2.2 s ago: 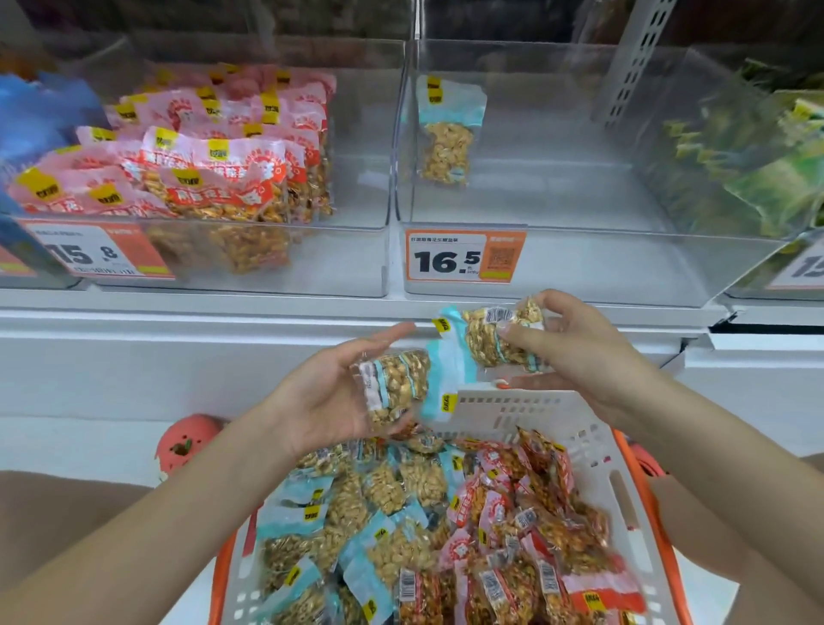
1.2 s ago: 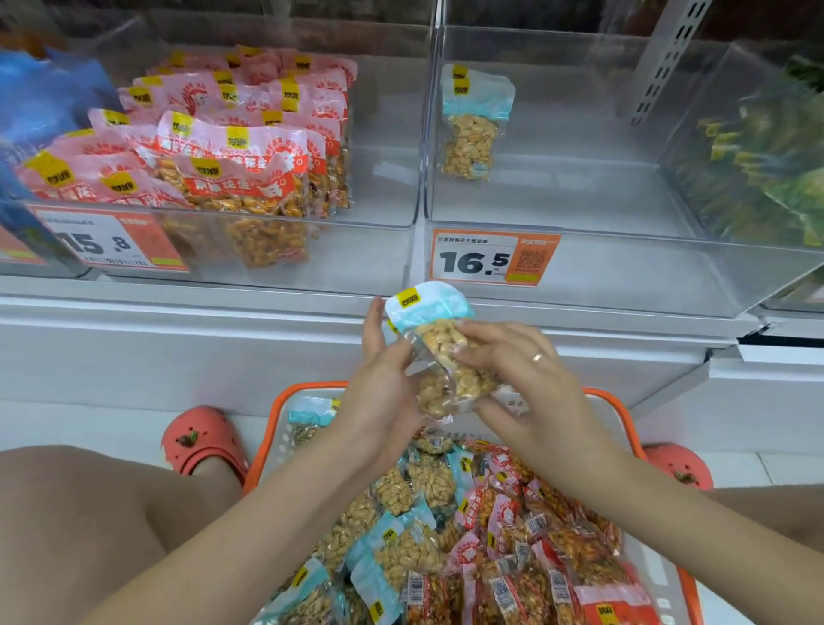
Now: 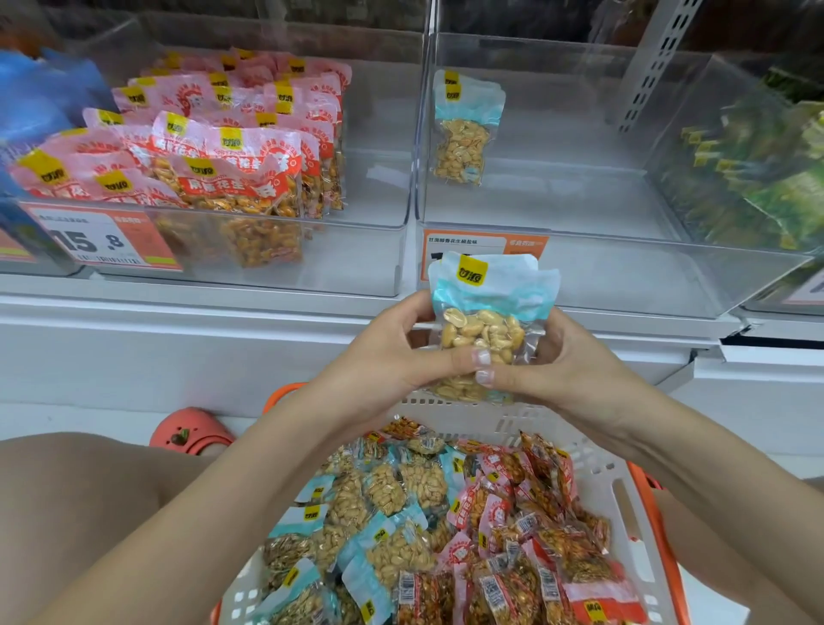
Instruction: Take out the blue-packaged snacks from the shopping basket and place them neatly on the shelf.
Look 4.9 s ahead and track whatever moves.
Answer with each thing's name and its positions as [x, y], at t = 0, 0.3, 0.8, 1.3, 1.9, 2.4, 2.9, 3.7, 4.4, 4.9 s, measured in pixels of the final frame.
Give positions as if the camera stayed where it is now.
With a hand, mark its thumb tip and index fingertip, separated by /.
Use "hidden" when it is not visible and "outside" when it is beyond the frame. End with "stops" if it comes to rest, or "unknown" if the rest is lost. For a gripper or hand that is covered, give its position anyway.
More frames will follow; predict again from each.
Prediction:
blue peanut packet: [487, 263] [510, 207] [513, 41] [466, 96] [464, 101] [463, 102] [466, 95] stops
blue peanut packet: [487, 325] [505, 279] [510, 109] [467, 142] [462, 144] [461, 149] [460, 152] stops
left hand: [487, 361]/[490, 309] [520, 328]/[502, 286] [453, 242]/[442, 156] [461, 247]/[461, 172] [458, 249]/[455, 172] [458, 249]/[456, 174] [459, 249]/[453, 174] [387, 241]/[393, 198] [341, 506]/[359, 475] [366, 521]/[364, 468]
right hand: [465, 386]/[470, 307] [473, 341]/[501, 243] [498, 129]/[523, 94] [465, 179]/[494, 123] [467, 179]/[485, 133] [459, 160]/[509, 80] [462, 131]/[485, 101] [533, 113]/[565, 69] [393, 551]/[404, 499] [402, 554]/[410, 519]

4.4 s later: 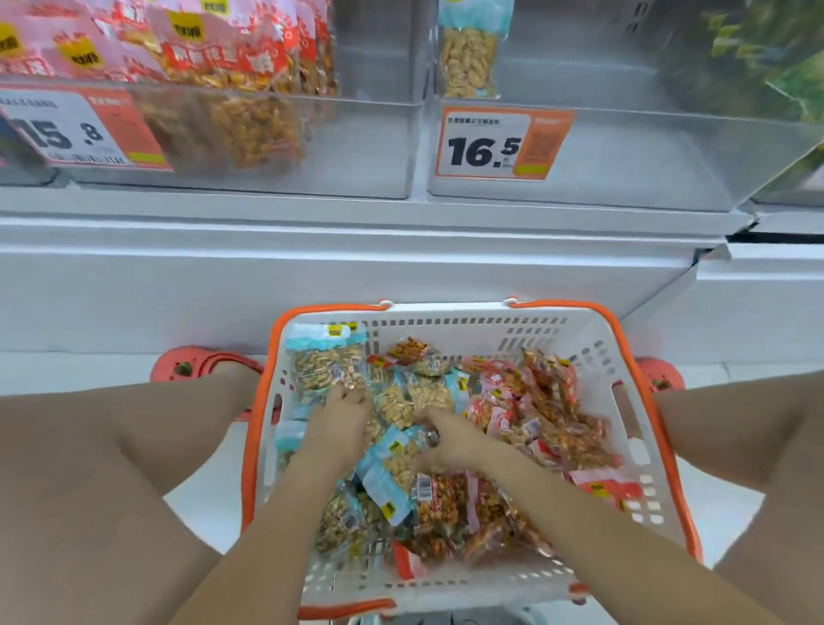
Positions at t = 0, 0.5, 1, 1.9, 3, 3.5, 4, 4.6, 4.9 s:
pair of blue peanut packets: [397, 466] [411, 459] [443, 415] [464, 324] [469, 302] [455, 307] [470, 311] outside [479, 37]
left hand: [355, 423]/[370, 395] [380, 436]/[374, 389] [383, 435]/[399, 398] [413, 248]/[481, 282] [486, 291]/[479, 263] [479, 284]/[480, 269] [486, 296]/[494, 281] [453, 107]/[421, 70] [445, 143]/[435, 42]
right hand: [409, 458]/[414, 415] [418, 459]/[422, 431] [457, 414]/[490, 428] [517, 316]/[521, 263] [469, 329]/[501, 289] [478, 349]/[462, 301] [469, 322]/[475, 273] outside [466, 65]/[483, 48]

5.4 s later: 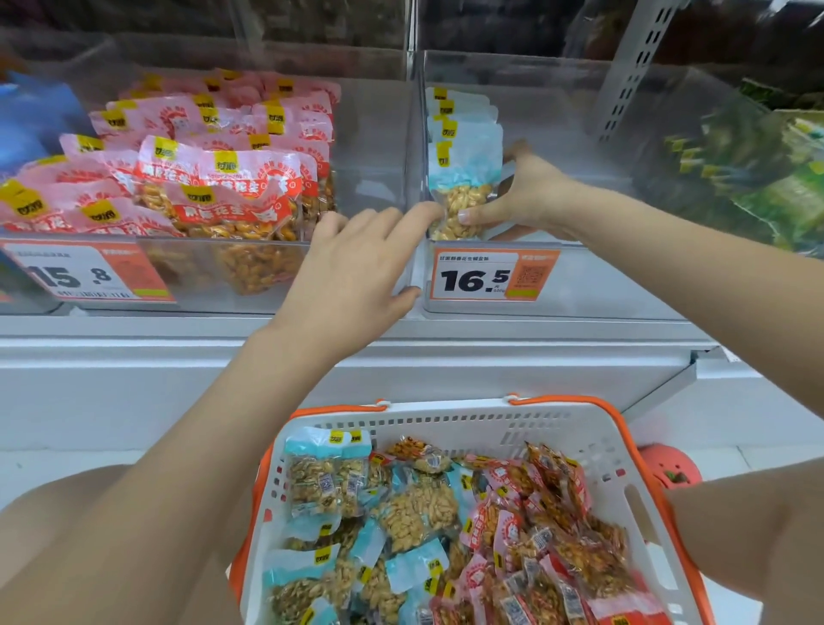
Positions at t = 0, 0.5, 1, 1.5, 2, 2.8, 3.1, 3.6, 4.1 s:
pair of blue peanut packets: [328, 473] [328, 473] [328, 473] [328, 473] [328, 473] [275, 485] [354, 463] [390, 478] [423, 485]
left hand: [414, 283]/[432, 211] [400, 282]/[430, 204] [405, 431]/[420, 401] [375, 552]/[388, 492] [410, 513]/[399, 478] [283, 492]/[279, 487] [362, 467]/[361, 451] [350, 458]/[396, 439] [394, 467]/[425, 458]
right hand: [457, 219]/[486, 170] [460, 221]/[505, 162] [491, 415]/[480, 389] [439, 591]/[405, 506] [423, 488]/[416, 486] [330, 463]/[355, 440] [386, 487]/[384, 444] [423, 514]/[426, 463] [463, 517]/[449, 481]

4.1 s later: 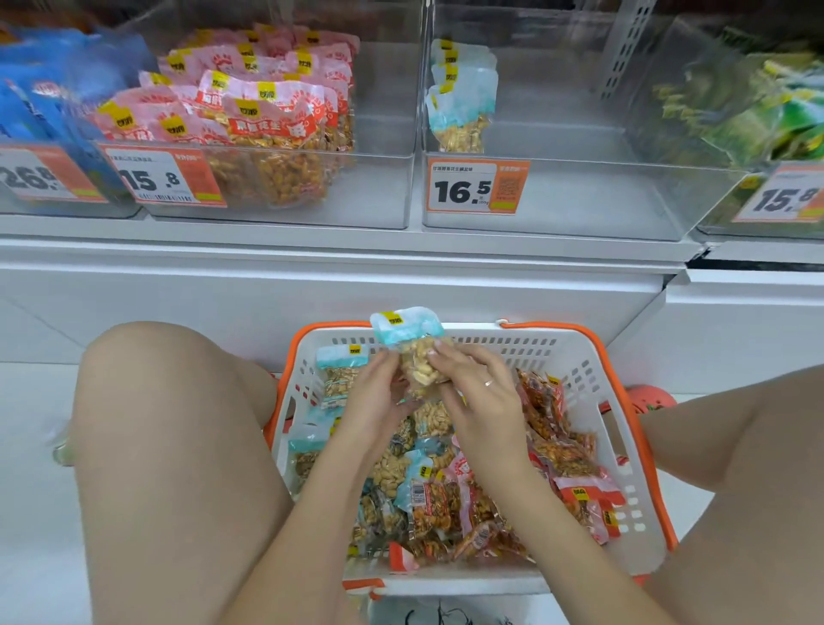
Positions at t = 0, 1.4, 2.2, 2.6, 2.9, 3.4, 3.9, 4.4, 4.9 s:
pair of blue peanut packets: [415, 350] [518, 106] [463, 138] [461, 140] [456, 139] [468, 139] stops
left hand: [394, 346]/[420, 345] [495, 140]/[474, 95] [416, 170]/[405, 129] [410, 178]/[395, 144] [410, 177]/[394, 149] [402, 195]/[391, 165] [400, 196]/[391, 165] [389, 212]/[401, 177] [402, 439]/[396, 413]
right hand: [445, 375]/[435, 348] [486, 161]/[493, 104] [463, 179]/[460, 148] [456, 157]/[478, 76] [447, 167]/[455, 83] [468, 161]/[502, 72] [441, 182]/[440, 151] [518, 137]/[513, 112] [458, 444]/[446, 401]

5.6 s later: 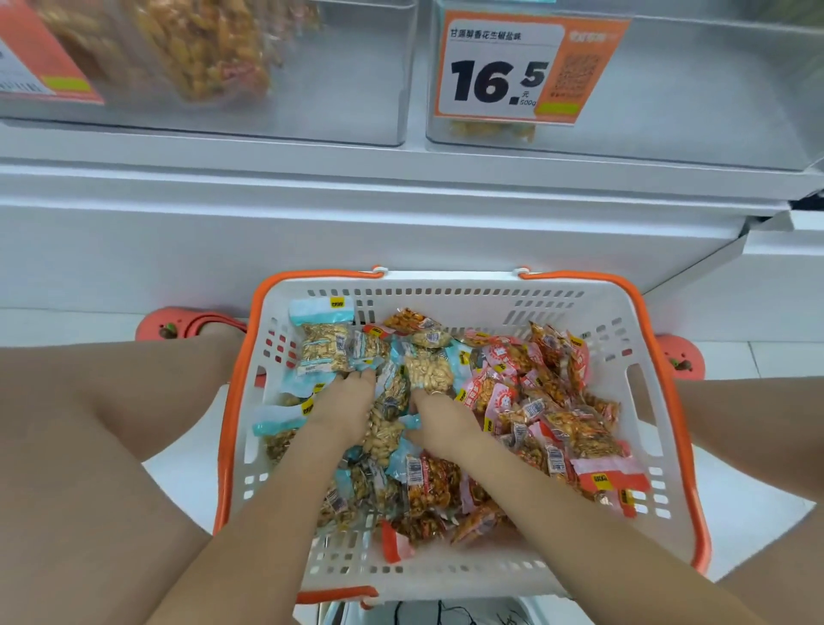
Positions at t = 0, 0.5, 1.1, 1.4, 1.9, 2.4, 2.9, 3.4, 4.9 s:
pair of blue peanut packets: [360, 350] [358, 358] [425, 217] [480, 246] [491, 255] [472, 219] [468, 212] [476, 189] outside
left hand: [348, 406]/[364, 374] [360, 365]/[361, 352] [398, 145]/[439, 163] [461, 121]/[523, 160] [555, 264]/[529, 216] [493, 207]/[484, 176] [467, 208]/[461, 182] [423, 133]/[524, 183] [492, 84]/[481, 16]
right hand: [404, 428]/[417, 405] [420, 421]/[405, 415] [499, 296]/[473, 288] [525, 167]/[549, 192] [541, 164]/[549, 187] [510, 235]/[532, 230] [528, 218]/[542, 200] [502, 246]/[479, 234] outside

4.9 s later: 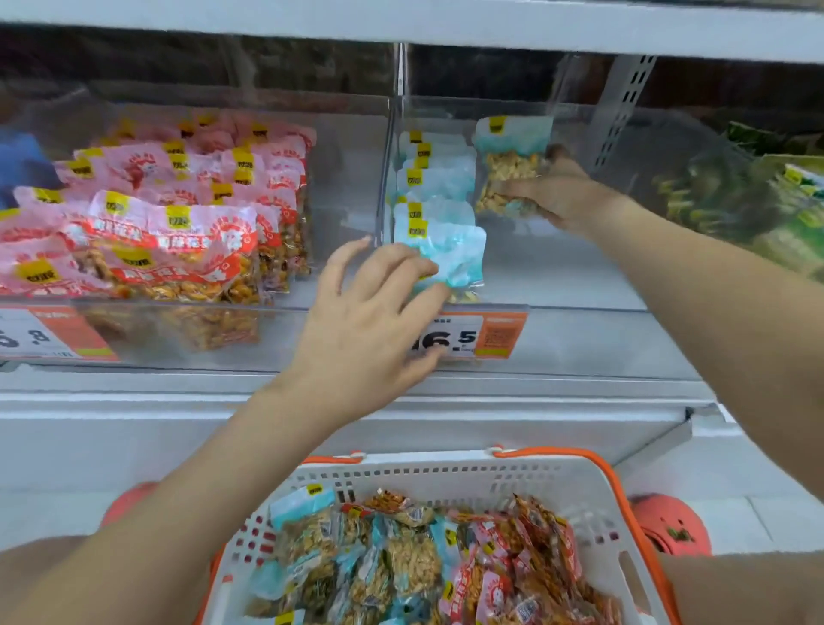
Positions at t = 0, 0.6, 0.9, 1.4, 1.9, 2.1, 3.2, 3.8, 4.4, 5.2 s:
pair of blue peanut packets: [511, 165] [500, 185] stops
pink and red peanut packet: hidden hidden hidden hidden hidden outside [424, 441] [447, 469] [454, 466] [407, 418]
pink and red peanut packet: hidden hidden hidden hidden hidden outside [536, 467] [498, 445] [479, 456] [413, 405]
left hand: [437, 337]/[425, 291] [436, 329]/[421, 289] [436, 329]/[421, 289] [435, 338]/[439, 323] outside/[453, 620] outside [401, 432]/[389, 430] [469, 514]/[469, 419] [476, 528]/[449, 396] [456, 508]/[397, 404]
right hand: [490, 193]/[512, 166] [482, 201]/[526, 165] [480, 195]/[528, 163] [551, 167]/[596, 130] outside/[491, 599] outside/[489, 623] [539, 434]/[531, 427] [478, 394]/[463, 408] [456, 437]/[438, 440] [378, 481]/[419, 359]

